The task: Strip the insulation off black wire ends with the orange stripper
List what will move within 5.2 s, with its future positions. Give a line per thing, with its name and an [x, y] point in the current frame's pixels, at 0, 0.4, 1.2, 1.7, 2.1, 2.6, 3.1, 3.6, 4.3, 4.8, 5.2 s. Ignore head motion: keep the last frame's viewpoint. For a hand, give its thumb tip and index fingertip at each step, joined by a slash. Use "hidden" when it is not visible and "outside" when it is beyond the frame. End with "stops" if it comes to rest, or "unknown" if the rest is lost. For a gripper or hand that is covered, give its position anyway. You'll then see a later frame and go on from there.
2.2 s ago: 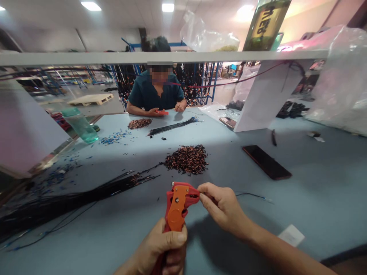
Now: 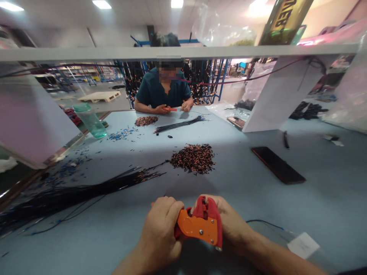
orange and red wire stripper: [186, 222] [186, 223] [187, 223] [186, 223] [170, 206] [180, 214] [148, 191] [146, 190] [137, 188] [167, 211] [170, 216]
thin black wire with blue tip: [247, 222] [247, 222] [245, 223] [247, 225] [249, 218] [249, 208] [241, 201] [225, 193] [242, 214] [243, 219] [243, 218]
left hand: [182, 221]/[184, 215] [183, 222]/[185, 216] [177, 219]/[184, 220] [178, 221]/[187, 215] [173, 208]/[177, 204] [170, 215]/[178, 201] [161, 199]/[165, 188] [161, 197]/[162, 187] [153, 194]/[152, 186] [181, 230]/[188, 219] [185, 236]/[190, 224]
right hand: [193, 217]/[200, 218] [194, 218]/[201, 218] [190, 221]/[195, 222] [190, 220]/[198, 224] [194, 202]/[197, 206] [202, 194]/[202, 199] [203, 203]/[200, 208] [197, 205]/[196, 210] [201, 218]/[198, 223] [197, 215]/[199, 219] [199, 216]/[200, 221]

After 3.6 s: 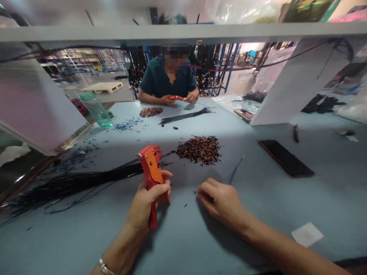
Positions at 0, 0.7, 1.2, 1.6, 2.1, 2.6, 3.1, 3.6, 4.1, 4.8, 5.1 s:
orange and red wire stripper: [154, 177] [145, 175] [175, 197] [178, 202] [177, 201] [172, 194] [153, 179] [149, 178] [145, 177] stops
thin black wire with blue tip: [230, 183] [248, 203] [250, 207] [249, 206] [249, 207] [232, 202] [226, 211] [228, 214] [218, 203] [235, 206] [241, 204]
left hand: [168, 184]/[169, 175] [160, 181]/[159, 173] [189, 214]/[195, 204] [193, 219]/[197, 209] [192, 218]/[196, 204] [188, 209]/[190, 201] [168, 186]/[167, 181] [165, 184]/[163, 178] [160, 183]/[159, 177] stops
right hand: [202, 193]/[201, 198] [206, 206]/[204, 210] [203, 202]/[206, 206] [206, 203]/[207, 207] [205, 205]/[206, 210] [205, 204]/[203, 208] [206, 210]/[202, 217] [206, 212]/[203, 221] [204, 196]/[198, 202] [213, 175]/[206, 177] [213, 174]/[208, 178]

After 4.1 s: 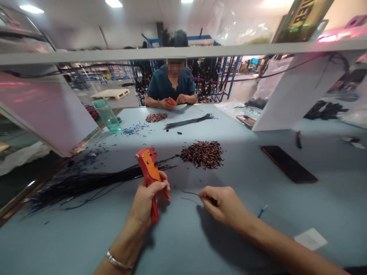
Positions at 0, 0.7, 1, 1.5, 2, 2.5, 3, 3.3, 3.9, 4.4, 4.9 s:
orange and red wire stripper: [153, 177] [151, 177] [153, 177] [152, 177] [162, 181] [176, 188] [173, 186] [176, 189] [174, 188] [177, 190] [181, 192]
thin black wire with blue tip: [221, 205] [238, 208] [243, 207] [218, 191] [222, 187] [225, 183] [219, 194] [218, 195] [223, 197] [223, 192] [228, 187]
left hand: [166, 183]/[165, 177] [166, 182]/[163, 177] [168, 183]/[165, 177] [166, 183]/[164, 177] [172, 188]/[174, 184] [184, 205]/[191, 193] [182, 201]/[190, 186] [187, 206]/[193, 191] [183, 202]/[191, 189] [185, 206]/[192, 194] [187, 216]/[191, 195]
right hand: [207, 198]/[201, 203] [215, 178]/[209, 180] [216, 177]/[211, 181] [201, 167]/[197, 171] [203, 168]/[199, 169] [211, 179]/[206, 183] [205, 190]/[203, 197] [205, 193]/[198, 196] [204, 194]/[203, 205] [206, 187]/[203, 190] [211, 180]/[208, 184]

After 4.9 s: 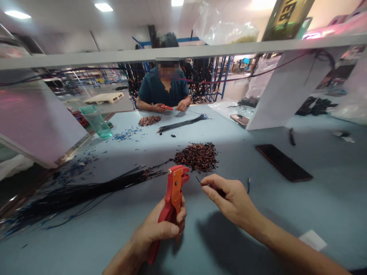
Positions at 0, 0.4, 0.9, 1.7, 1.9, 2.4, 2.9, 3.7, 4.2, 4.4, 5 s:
orange and red wire stripper: [173, 202] [167, 201] [166, 206] [178, 214] [181, 219] stops
thin black wire with blue tip: [222, 194] [223, 196] [225, 198] [230, 198] [228, 198] [228, 203] [228, 204] [233, 207] [231, 207] [231, 206] [230, 200]
left hand: [179, 230]/[185, 204] [179, 207]/[184, 195] [183, 212]/[184, 204] [191, 242]/[194, 235] [194, 252]/[198, 241] [198, 255]/[198, 245] [198, 249]/[197, 243] [200, 247]/[192, 249] [201, 241]/[193, 251] [201, 241]/[193, 251] [203, 239]/[193, 247]
right hand: [205, 187]/[202, 191] [203, 189]/[202, 195] [205, 192]/[201, 196] [215, 188]/[209, 193] [214, 189]/[206, 192] [213, 193]/[207, 201] [215, 194]/[210, 203] stops

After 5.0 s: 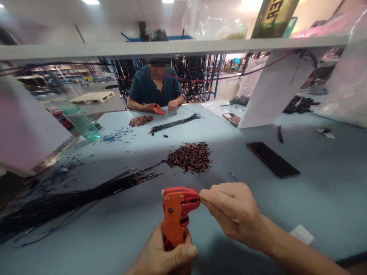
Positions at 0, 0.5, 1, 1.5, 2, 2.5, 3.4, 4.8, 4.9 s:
orange and red wire stripper: [174, 227] [174, 226] [165, 214] [166, 215] [164, 215] [165, 222] [181, 246] [179, 239] [179, 239]
thin black wire with blue tip: [222, 203] [222, 202] [219, 195] [219, 196] [214, 200] [211, 208] [227, 202] [226, 206] [226, 206]
left hand: [196, 247]/[187, 255] [196, 245]/[184, 261] [184, 224]/[177, 237] [186, 229]/[184, 229] [183, 227]/[180, 225] [177, 222]/[181, 223] [170, 222]/[177, 215] [172, 216]/[176, 225] [172, 216]/[175, 227]
right hand: [209, 197]/[201, 207] [209, 196]/[201, 208] [208, 189]/[200, 195] [207, 189]/[199, 193] [198, 194]/[197, 201] [189, 205]/[193, 215] [189, 231]/[194, 237] [188, 231]/[199, 241] [188, 231]/[199, 241]

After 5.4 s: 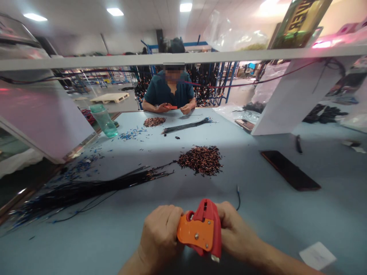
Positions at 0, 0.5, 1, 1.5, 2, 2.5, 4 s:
orange and red wire stripper: [188, 231] [177, 212] [152, 190] [156, 192] [163, 196] [152, 191] [164, 198]
thin black wire with blue tip: [237, 209] [238, 205] [224, 199] [227, 209] [222, 219] [211, 206] [204, 199]
left hand: [184, 214]/[184, 225] [182, 209]/[180, 210] [168, 192]/[169, 193] [168, 194]/[170, 195] [176, 203]/[178, 201] [165, 194]/[165, 191] [175, 204]/[183, 198]
right hand: [198, 227]/[210, 241] [197, 212]/[198, 218] [206, 195]/[197, 198] [202, 202]/[202, 207] [195, 211]/[196, 217] [202, 203]/[201, 212] [209, 198]/[207, 206]

